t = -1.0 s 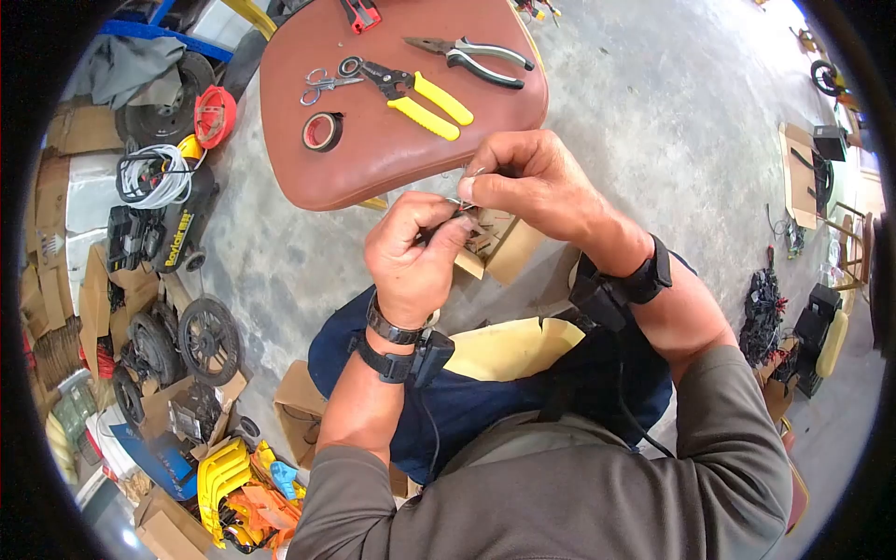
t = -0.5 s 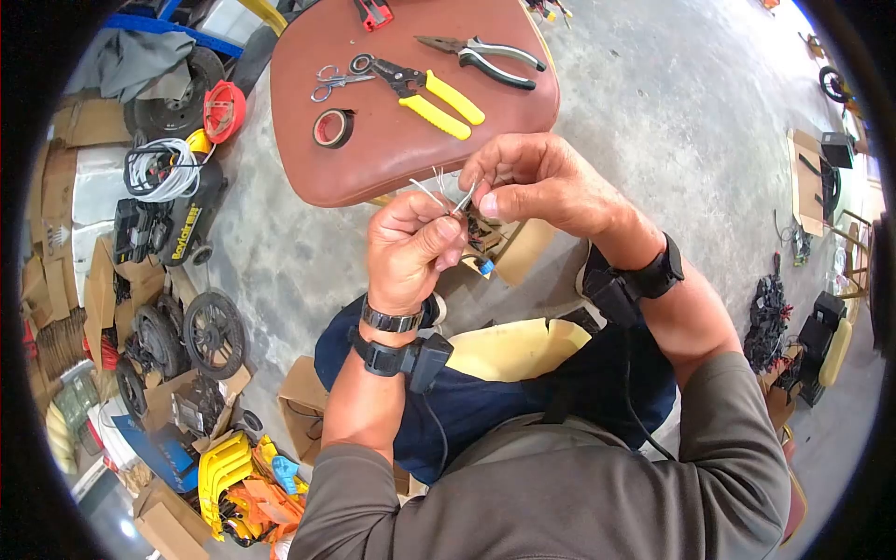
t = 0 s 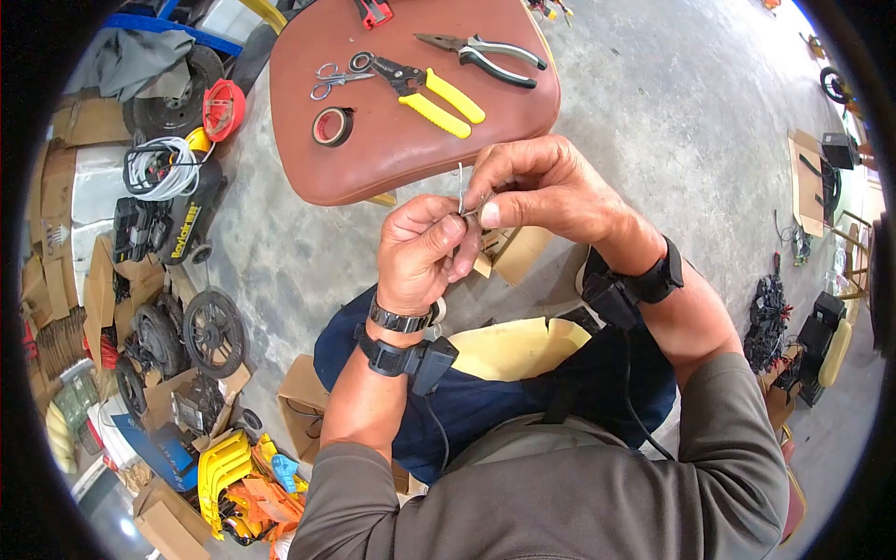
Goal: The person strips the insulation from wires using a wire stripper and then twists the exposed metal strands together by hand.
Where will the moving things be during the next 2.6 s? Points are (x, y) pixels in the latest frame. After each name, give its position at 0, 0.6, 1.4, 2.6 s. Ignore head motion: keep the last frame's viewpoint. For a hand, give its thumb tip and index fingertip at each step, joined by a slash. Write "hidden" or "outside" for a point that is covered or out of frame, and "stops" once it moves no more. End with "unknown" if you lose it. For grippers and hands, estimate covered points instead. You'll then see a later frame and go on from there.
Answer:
bundle of thin wires with stripped ends: (462, 210) (464, 212) (486, 222) (483, 230)
left hand: (448, 221)/(465, 215) (460, 227)/(467, 217) (495, 233)/(481, 228) (492, 247)/(479, 236)
right hand: (488, 216)/(469, 203) (485, 205)/(473, 208) (490, 192)/(483, 187) (485, 200)/(485, 206)

